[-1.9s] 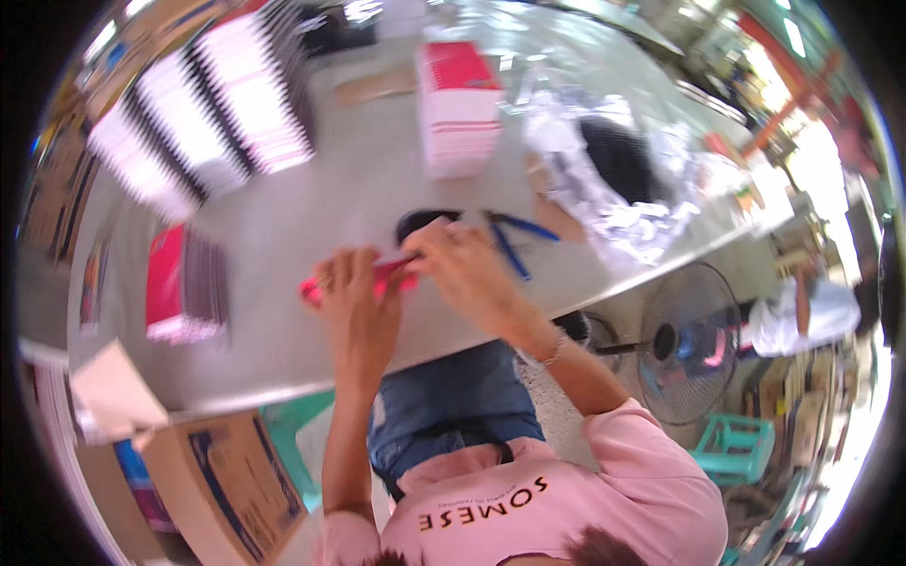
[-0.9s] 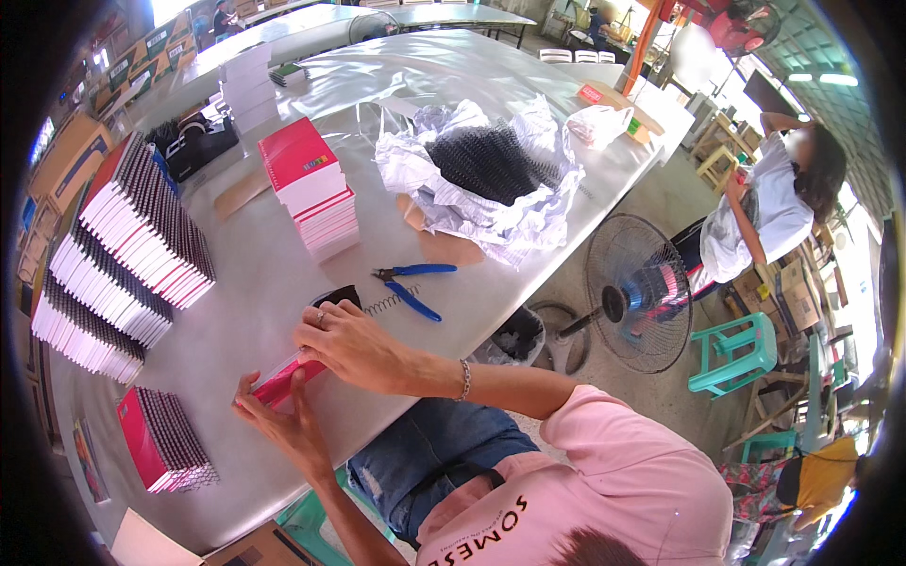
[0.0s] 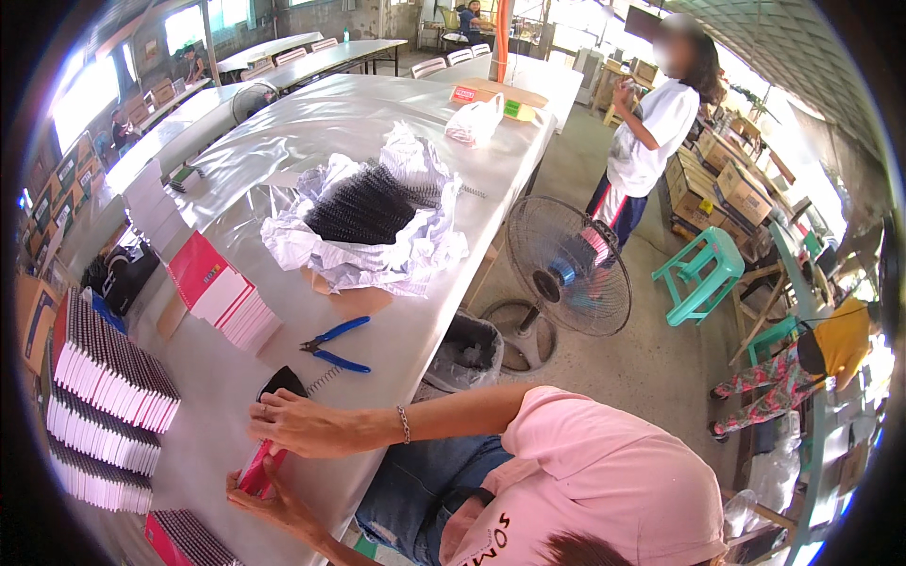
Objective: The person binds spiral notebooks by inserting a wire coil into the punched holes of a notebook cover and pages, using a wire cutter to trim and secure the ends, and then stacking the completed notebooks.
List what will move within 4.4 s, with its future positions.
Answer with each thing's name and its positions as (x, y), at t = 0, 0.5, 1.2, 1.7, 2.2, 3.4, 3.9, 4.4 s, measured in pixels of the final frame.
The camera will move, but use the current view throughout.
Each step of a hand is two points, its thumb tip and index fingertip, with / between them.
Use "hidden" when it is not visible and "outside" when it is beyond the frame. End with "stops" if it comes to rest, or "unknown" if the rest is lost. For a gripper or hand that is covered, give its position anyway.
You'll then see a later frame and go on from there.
pink notebook: (260, 466) (259, 475) (277, 475) (282, 473) (273, 479) (274, 474) stops
black wire coil: (311, 386) (311, 389) (332, 426) (328, 429) (344, 437) (317, 434) (316, 433) (317, 441)
black curved rubber pad: (283, 383) (283, 383) (283, 383) (293, 400) (301, 437) (281, 419) (278, 399) (284, 436)
left hand: (261, 460)/(234, 469) (262, 463)/(236, 472) (282, 476)/(248, 481) (291, 472)/(249, 478) (292, 471)/(235, 476) (288, 474)/(239, 475) (284, 472)/(228, 473) (285, 470)/(234, 470)
right hand: (278, 451)/(270, 442) (275, 460)/(264, 447) (290, 378)/(266, 385) (316, 416)/(284, 405) (316, 454)/(301, 446) (291, 447)/(284, 427) (298, 430)/(279, 403) (289, 448)/(282, 441)

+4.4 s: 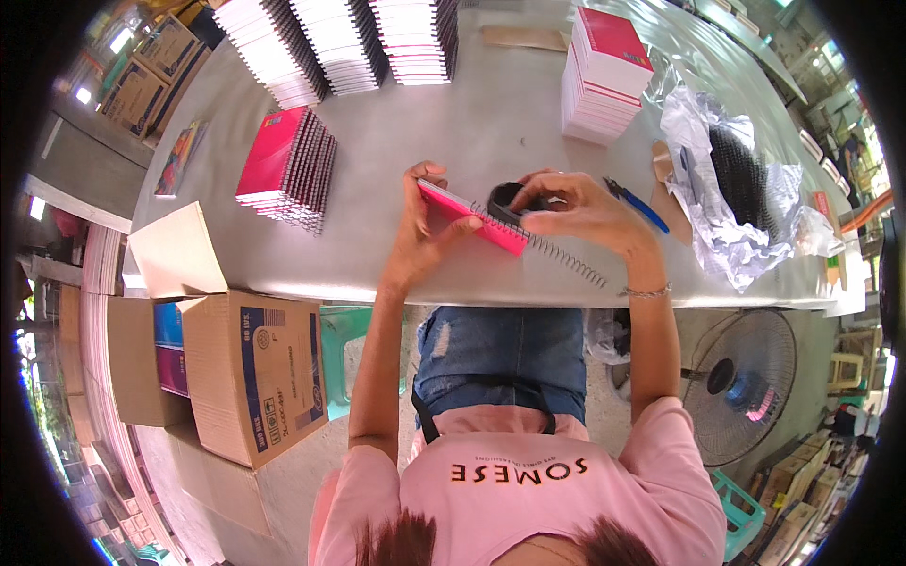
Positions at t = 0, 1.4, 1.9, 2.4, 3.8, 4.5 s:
pink notebook: (471, 216) (476, 223) (479, 227) (477, 221) (487, 219) (490, 229)
black wire coil: (535, 241) (518, 219) (522, 226) (519, 222) (518, 199) (516, 213)
black curved rubber pad: (514, 204) (489, 190) (495, 193) (491, 181) (498, 154) (481, 186)
left hand: (482, 223)/(435, 171) (459, 211)/(442, 190) (464, 211)/(446, 192) (464, 211)/(446, 192) (452, 206)/(440, 187) (450, 220)/(440, 208)
right hand: (527, 218)/(517, 206) (503, 193)/(499, 194) (492, 209)/(500, 203) (489, 203)/(503, 189) (501, 173)/(516, 175) (483, 196)/(503, 189)

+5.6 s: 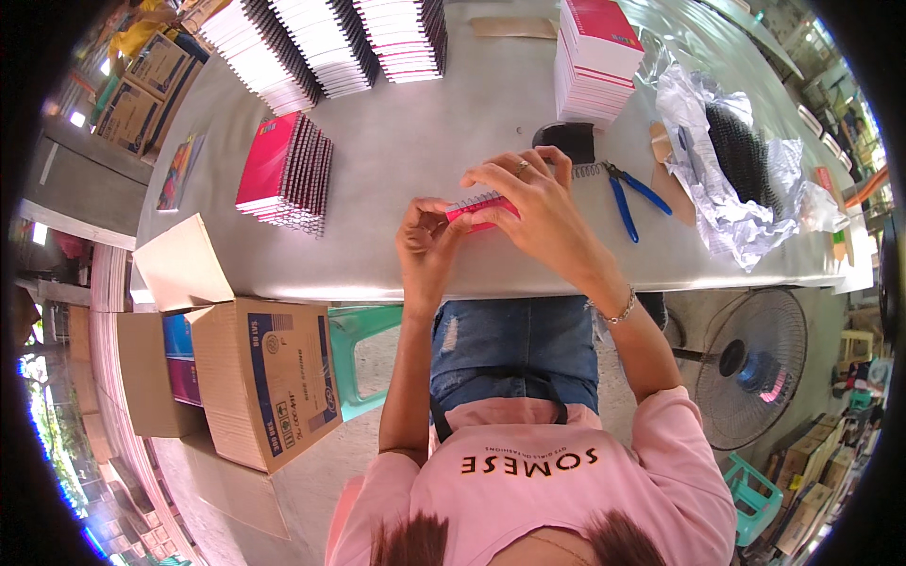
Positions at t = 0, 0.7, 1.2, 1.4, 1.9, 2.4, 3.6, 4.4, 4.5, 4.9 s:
pink notebook: (488, 212) (479, 214) (504, 203) (503, 196) (505, 196) (506, 193) (257, 150) (265, 155) stops
black wire coil: (488, 198) (464, 198) (501, 186) (499, 180) (501, 182) (501, 181) (285, 149) stops
blue-handled wire cutter: (630, 194) (630, 194) (630, 194) (625, 192) (519, 234) (484, 246) (605, 184) (644, 193) stops
left hand: (466, 216)/(452, 211) (455, 219)/(448, 212) (459, 221)/(452, 213) (475, 212)/(468, 197) (474, 202)/(471, 189) (468, 212)/(471, 195) (227, 166)/(226, 178) (236, 183)/(237, 190) (235, 184)/(236, 191) (237, 167)/(215, 172)
right hand: (480, 205)/(477, 183) (468, 208)/(466, 199) (592, 188)/(623, 162) (613, 212)/(648, 182) (514, 279)/(535, 212) (488, 285)/(501, 224) (602, 209)/(620, 170) (671, 85)/(670, 73) (670, 73)/(666, 63) (619, 34)/(620, 42)

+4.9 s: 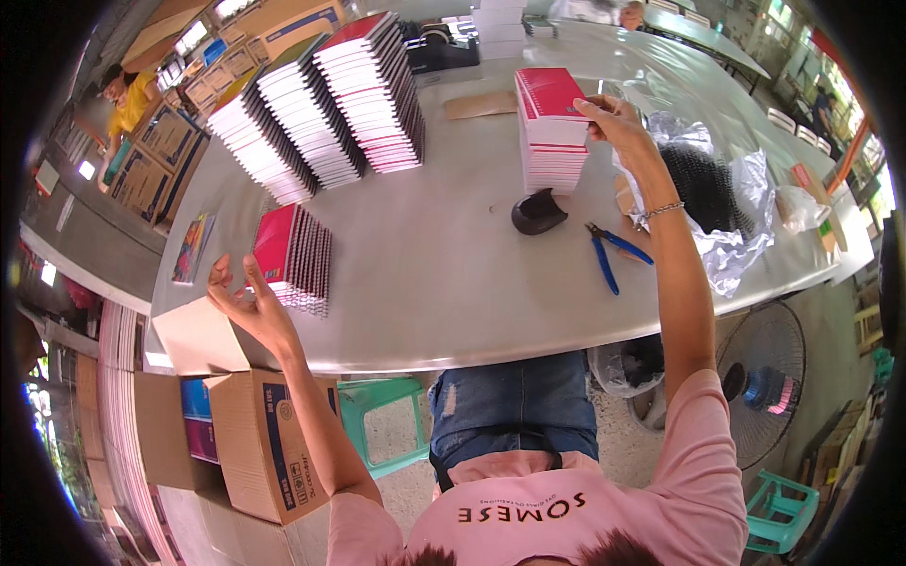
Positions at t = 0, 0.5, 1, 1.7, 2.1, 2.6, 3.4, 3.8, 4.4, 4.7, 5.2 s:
pink notebook: (553, 93) (507, 141) (472, 244) (462, 281) (463, 281) (465, 278) (465, 278) (465, 276) (462, 274) (461, 267) (448, 281)
black wire coil: hidden hidden hidden (735, 193) (735, 171) (665, 177) (553, 262) (550, 266) (524, 253) (532, 247) (543, 292)
left hand: (253, 252)/(233, 255) (465, 176)/(452, 144) (440, 247)/(450, 226) (448, 294)/(467, 269) (453, 295)/(468, 270) (506, 289)/(482, 265) (511, 277)/(485, 262) (511, 277)/(484, 258) (500, 267)/(483, 253) (485, 256)/(451, 238) (474, 287)/(430, 260)
right hand: (573, 99)/(577, 105) (548, 179)/(551, 166) (727, 203)/(738, 200) (741, 206)/(745, 204) (750, 192)/(754, 187) (709, 186)/(712, 162) (532, 264)/(530, 253) (528, 268)/(528, 259) (521, 257)/(526, 249) (515, 255)/(519, 247) (532, 234)/(544, 206)

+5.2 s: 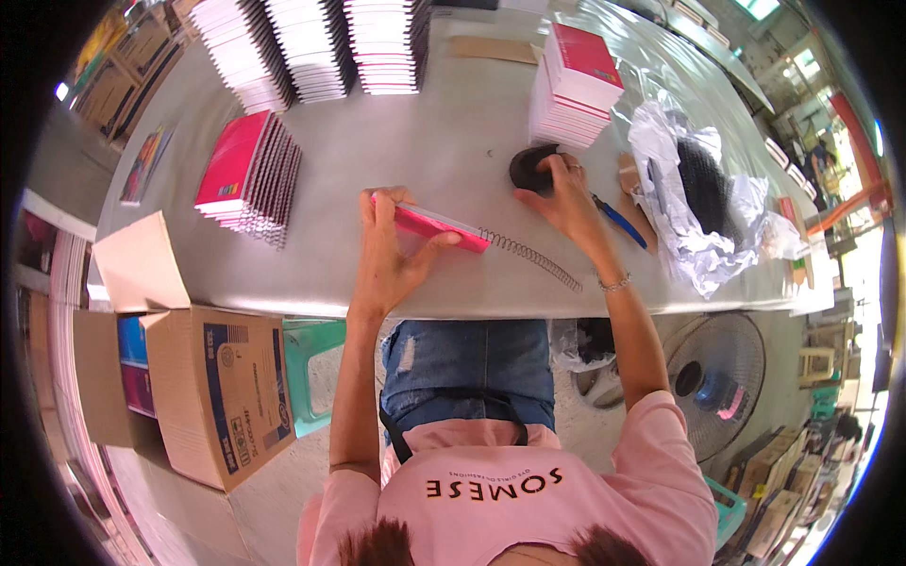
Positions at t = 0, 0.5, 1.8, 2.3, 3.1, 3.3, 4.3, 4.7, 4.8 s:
black wire coil: (532, 255) (508, 264) (517, 269) (521, 271) (524, 261) (543, 256) (528, 215) stops
black curved rubber pad: (532, 168) (498, 212) (506, 209) (489, 225) (513, 201) (531, 170) (532, 187) stops
right hand: (521, 191)/(538, 164) (514, 257)/(505, 230) (502, 236)/(514, 213) (512, 224)/(506, 234) (538, 192)/(523, 205) (530, 184)/(537, 177) (479, 216)/(479, 206) stops

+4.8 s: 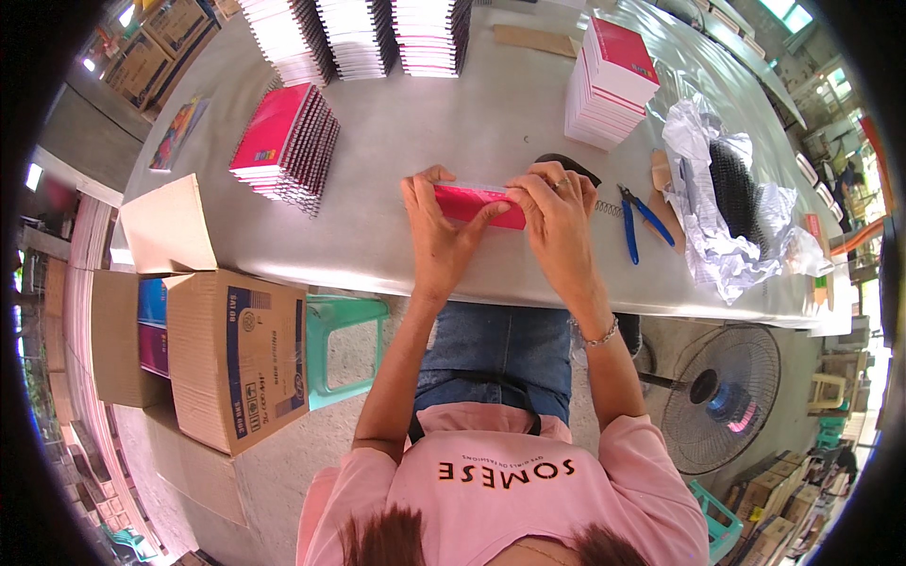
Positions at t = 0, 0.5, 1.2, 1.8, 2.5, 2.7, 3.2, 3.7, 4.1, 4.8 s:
pink notebook: (483, 205) (481, 205) (472, 203) (470, 200) (470, 202) (467, 204) (473, 205) (471, 204) (463, 204) (461, 204)
black wire coil: (566, 200) (562, 200) (561, 197) (559, 187) (561, 188) (550, 190) (551, 192) (553, 194) (541, 194) (542, 189)
left hand: (499, 207)/(447, 174) (495, 205)/(450, 175) (492, 202)/(427, 157) (487, 200)/(434, 165) (486, 200)/(437, 182) (486, 202)/(436, 183) (490, 204)/(444, 181) (486, 205)/(444, 179) (480, 204)/(437, 180) (479, 205)/(436, 182)
right hand: (512, 197)/(517, 186) (509, 192)/(512, 188) (509, 192)/(510, 183) (504, 191)/(502, 180) (500, 193)/(498, 185) (497, 195)/(496, 188) (495, 191)/(496, 185) (489, 192)/(492, 182) (485, 197)/(483, 185) (482, 195)/(482, 185)

